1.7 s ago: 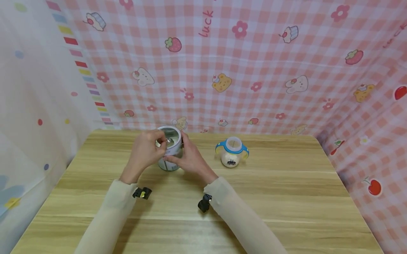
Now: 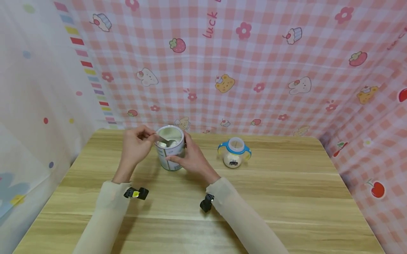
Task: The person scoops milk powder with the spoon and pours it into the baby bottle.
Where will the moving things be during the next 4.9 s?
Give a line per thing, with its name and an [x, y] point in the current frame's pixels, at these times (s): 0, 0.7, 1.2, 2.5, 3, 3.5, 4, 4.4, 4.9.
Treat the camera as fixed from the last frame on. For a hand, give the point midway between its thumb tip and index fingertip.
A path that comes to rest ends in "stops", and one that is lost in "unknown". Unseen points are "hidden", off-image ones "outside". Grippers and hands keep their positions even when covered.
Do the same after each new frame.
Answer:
small metal spoon: [162, 140] [161, 139] [163, 134] [183, 127] [199, 128] [214, 131] [222, 136] [225, 137] [227, 141]
left hand: [158, 135] [150, 133] [151, 132] [169, 126] [184, 127] [199, 129] [208, 133] [212, 134] [216, 137]
right hand: [173, 141] [173, 141] [178, 142] [220, 134] [232, 137] [234, 144] [233, 147] stops

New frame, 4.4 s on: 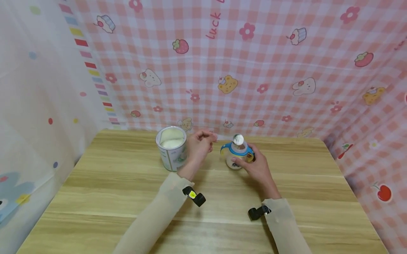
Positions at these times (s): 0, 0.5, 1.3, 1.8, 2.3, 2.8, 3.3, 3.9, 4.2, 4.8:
small metal spoon: [228, 138] [230, 142] [232, 145] [232, 145] [230, 145] [229, 145] [228, 140] [216, 130] [199, 125] [172, 129]
left hand: [214, 135] [219, 138] [222, 145] [221, 149] [221, 143] [218, 143] [214, 139] [202, 130] [185, 125] [160, 125]

